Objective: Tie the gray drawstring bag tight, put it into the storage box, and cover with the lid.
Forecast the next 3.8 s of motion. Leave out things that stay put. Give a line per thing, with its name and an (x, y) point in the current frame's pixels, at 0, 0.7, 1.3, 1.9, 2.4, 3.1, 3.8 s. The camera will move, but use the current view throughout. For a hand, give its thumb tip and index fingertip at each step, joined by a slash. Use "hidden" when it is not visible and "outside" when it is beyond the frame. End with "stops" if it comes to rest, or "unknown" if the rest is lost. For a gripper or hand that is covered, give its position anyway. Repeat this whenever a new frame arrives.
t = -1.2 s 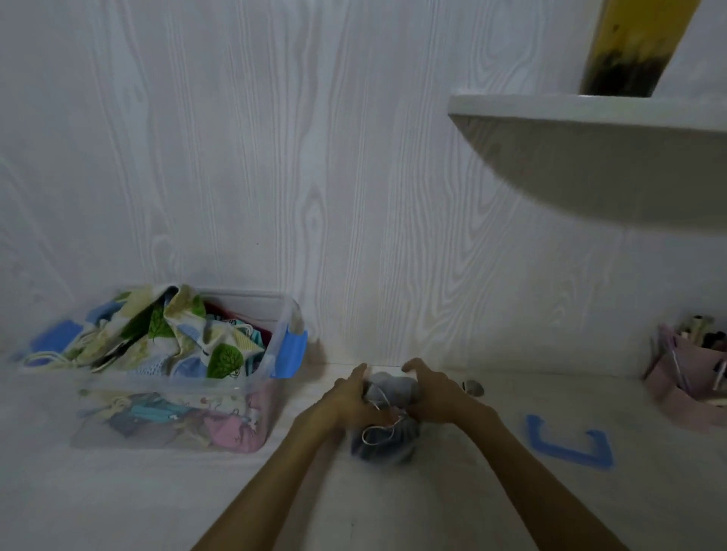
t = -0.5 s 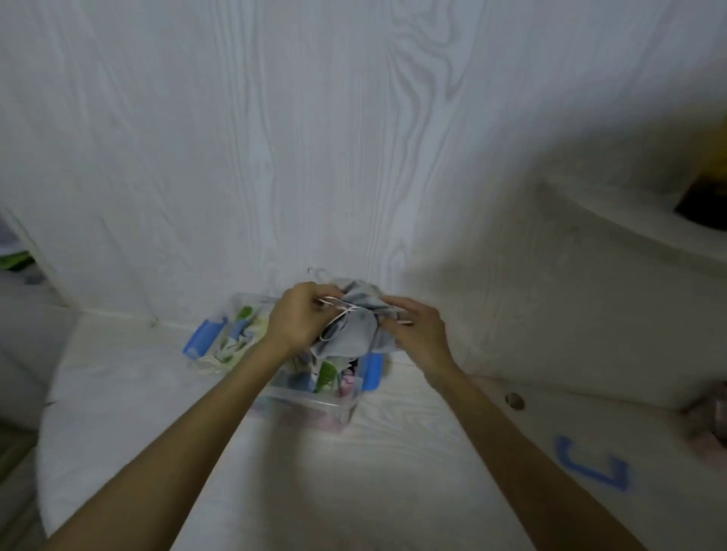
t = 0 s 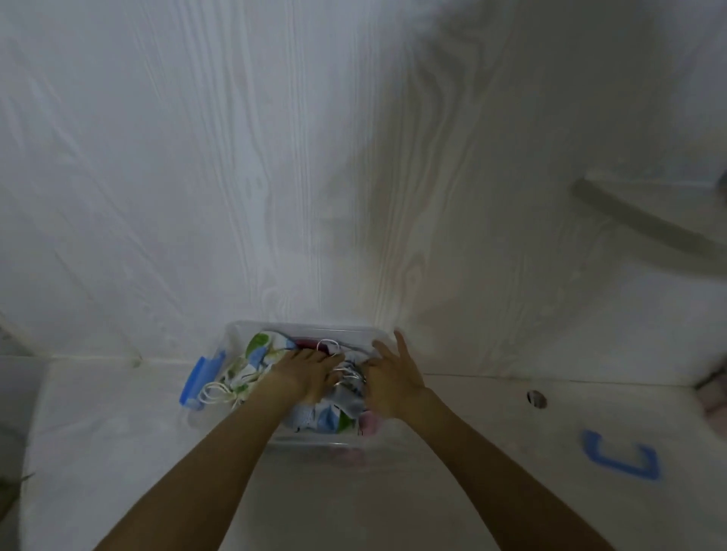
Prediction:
clear plastic lid with blue handle: (621, 452) (621, 452) (602, 442) (386, 361) (282, 378) (296, 380) (294, 380)
left hand: (339, 373)/(341, 351) (517, 405)/(507, 401) (511, 414)/(499, 388) (256, 421)/(250, 370) (198, 369)/(191, 394) (221, 356)/(206, 361) (216, 360)/(200, 386)
right hand: (354, 391)/(354, 362) (633, 451)/(652, 427) (710, 460)/(691, 449) (512, 354)/(503, 343) (354, 359)/(376, 351) (377, 364)/(389, 364) (377, 365)/(391, 387)

